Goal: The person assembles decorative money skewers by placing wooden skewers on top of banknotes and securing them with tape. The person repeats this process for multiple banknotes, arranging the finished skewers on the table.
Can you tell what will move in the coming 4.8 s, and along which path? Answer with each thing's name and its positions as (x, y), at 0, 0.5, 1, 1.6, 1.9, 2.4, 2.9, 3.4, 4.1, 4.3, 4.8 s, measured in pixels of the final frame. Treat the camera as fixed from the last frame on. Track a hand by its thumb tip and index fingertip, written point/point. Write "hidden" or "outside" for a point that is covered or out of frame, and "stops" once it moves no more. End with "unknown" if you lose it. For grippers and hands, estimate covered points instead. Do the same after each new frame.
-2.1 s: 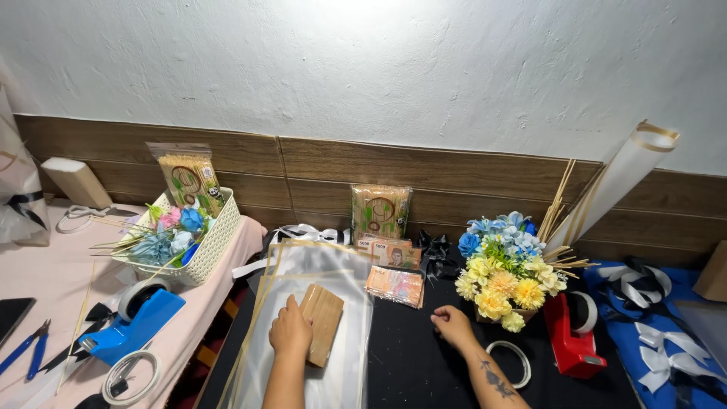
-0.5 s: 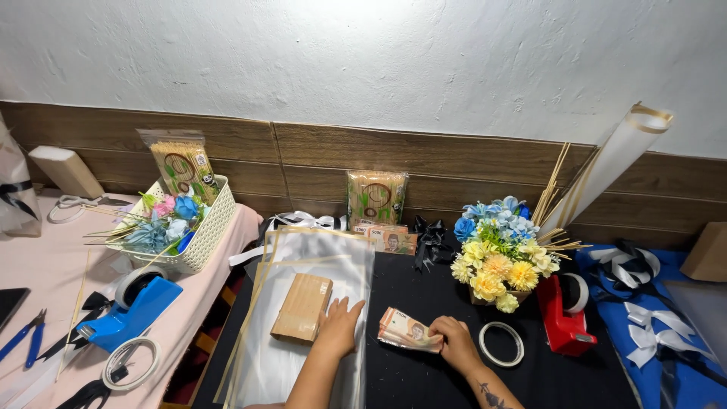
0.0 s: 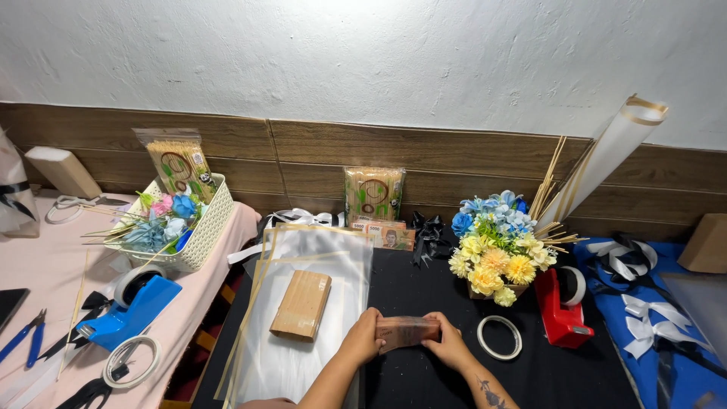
stack of orange banknotes: (407, 331) (408, 333) (407, 330) (401, 322) (406, 340) (413, 338) (408, 327) (408, 282) stops
left hand: (382, 342)/(380, 325) (378, 339)/(381, 329) (401, 344)/(406, 315) (393, 327)/(371, 286) (385, 337)/(392, 333) (382, 340)/(391, 335) (382, 330)/(379, 297) (366, 329)/(367, 305) (362, 342)/(362, 344) (363, 355)/(362, 344) (364, 360)/(363, 344)
right hand: (423, 342)/(423, 322) (421, 337)/(424, 319) (424, 338)/(408, 315) (428, 337)/(420, 335) (420, 347)/(415, 335) (426, 347)/(423, 326) (425, 325)/(424, 321) (432, 283)/(430, 270) (526, 202)/(533, 179) (527, 192)/(537, 166) (539, 190)/(549, 167)

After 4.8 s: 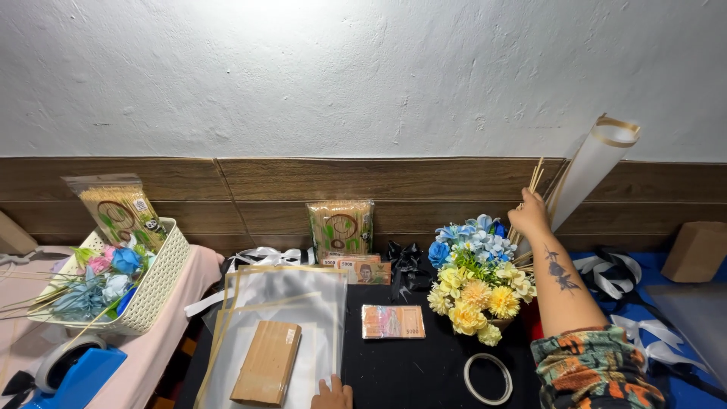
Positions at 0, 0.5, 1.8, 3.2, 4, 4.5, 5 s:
bunch of wooden skewers: (530, 198) (548, 194) (422, 361) (393, 400) outside (395, 403) outside
left hand: outside/(344, 393) outside/(345, 385) (382, 406)/outside outside outside outside outside
right hand: (518, 214)/(526, 188) (556, 196)/(550, 163) (481, 360)/(495, 316) (459, 376)/(447, 382) (481, 351)/(442, 365) (458, 363)/(433, 373) outside

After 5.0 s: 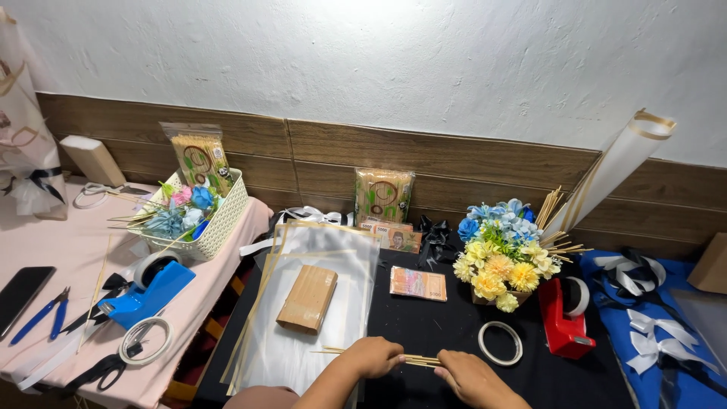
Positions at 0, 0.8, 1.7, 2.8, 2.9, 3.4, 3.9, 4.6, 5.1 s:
brown cardboard block: (307, 299) (314, 296) (316, 264) stops
bunch of wooden skewers: (400, 358) (393, 364) (386, 346) (348, 327) (348, 327) (342, 329) (340, 330) (354, 323) (347, 325)
white tape roll: (500, 343) (500, 343) (500, 343) (472, 323) (448, 312) (438, 259) (440, 241) (446, 243) (446, 243)
left hand: (404, 358)/(392, 367) (323, 312)/(292, 279) (393, 358)/(386, 350) (350, 329)/(347, 325) (350, 338)/(348, 325) (344, 323)/(349, 324) stops
right hand: (435, 371)/(445, 372) (428, 370)/(441, 376) (422, 354)/(430, 361) (480, 338)/(475, 333) (460, 322)/(453, 315) (445, 273)/(441, 277) (436, 267)/(436, 253) (600, 325)/(603, 324) (558, 343)/(593, 330)

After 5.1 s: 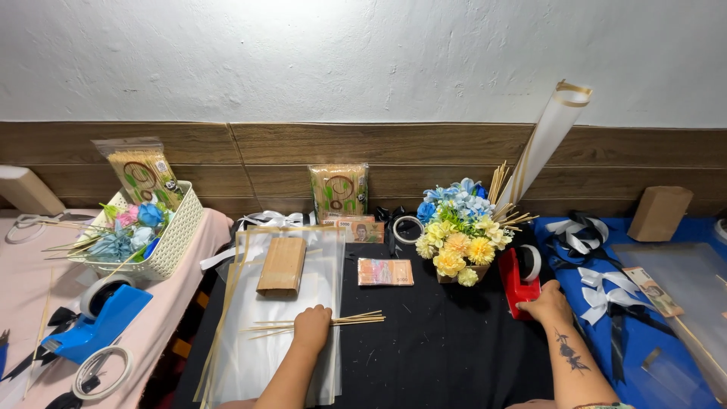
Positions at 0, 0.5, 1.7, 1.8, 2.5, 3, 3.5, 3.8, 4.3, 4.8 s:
bunch of wooden skewers: (319, 323) (318, 321) (308, 308) stops
orange banknote: hidden hidden (395, 281) (396, 283) (404, 332) (404, 340) stops
left hand: (316, 322)/(324, 321) (319, 321)/(325, 321) (317, 307)/(320, 308) (317, 307)/(323, 306) (358, 335)/(364, 331) (369, 339)/(370, 342) (372, 334)/(376, 339) (373, 337)/(376, 340) (369, 338)/(376, 342) (359, 345)/(364, 348)
right hand: (517, 307)/(546, 290) (504, 314)/(536, 304) (415, 282)/(415, 275) (414, 283)/(416, 275) (430, 347)/(421, 331) (428, 353)/(428, 339) (433, 351)/(426, 330) (431, 351)/(426, 329) (423, 346)/(421, 342) (421, 345)/(420, 346)

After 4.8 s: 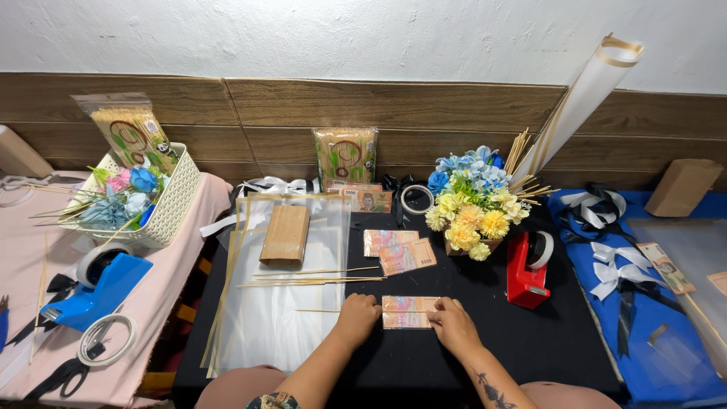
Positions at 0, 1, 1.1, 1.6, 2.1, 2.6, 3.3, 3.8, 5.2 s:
left hand: (365, 316)/(370, 319) (397, 336)/(388, 309) stops
right hand: (428, 318)/(426, 318) (432, 315)/(429, 316) (431, 314)/(429, 313) (501, 270)/(502, 255) (540, 275)/(538, 282) (540, 275)/(548, 284) (530, 292)/(534, 294) (525, 300)/(525, 308) (429, 309)/(438, 300)

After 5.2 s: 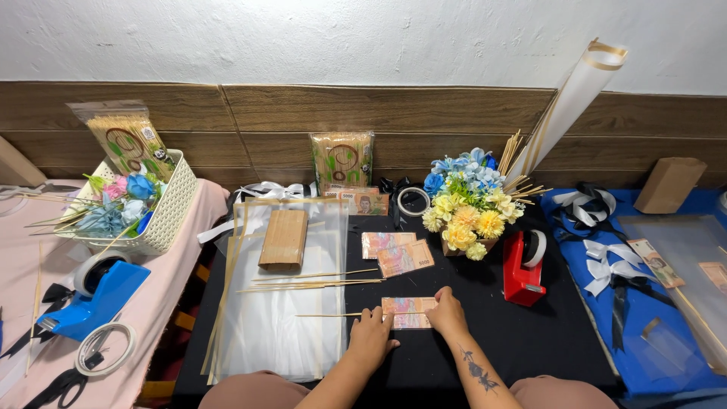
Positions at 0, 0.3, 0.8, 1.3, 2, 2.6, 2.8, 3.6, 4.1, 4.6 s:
left hand: (399, 343)/(389, 312) (399, 343)/(389, 314) (401, 345)/(389, 312) (400, 345)/(390, 311) (400, 345)/(390, 312) (400, 346)/(391, 310) (394, 340)/(381, 296) (366, 328)/(380, 304) (374, 326)/(386, 308) (380, 322)/(384, 308)
right hand: (429, 310)/(437, 300) (428, 312)/(436, 307) (441, 302)/(439, 292) (540, 276)/(537, 282) (534, 291)/(541, 298) (530, 300)/(525, 307) (484, 296)/(485, 300) (389, 310)/(399, 304) (392, 311)/(396, 309) (387, 317)/(397, 312)

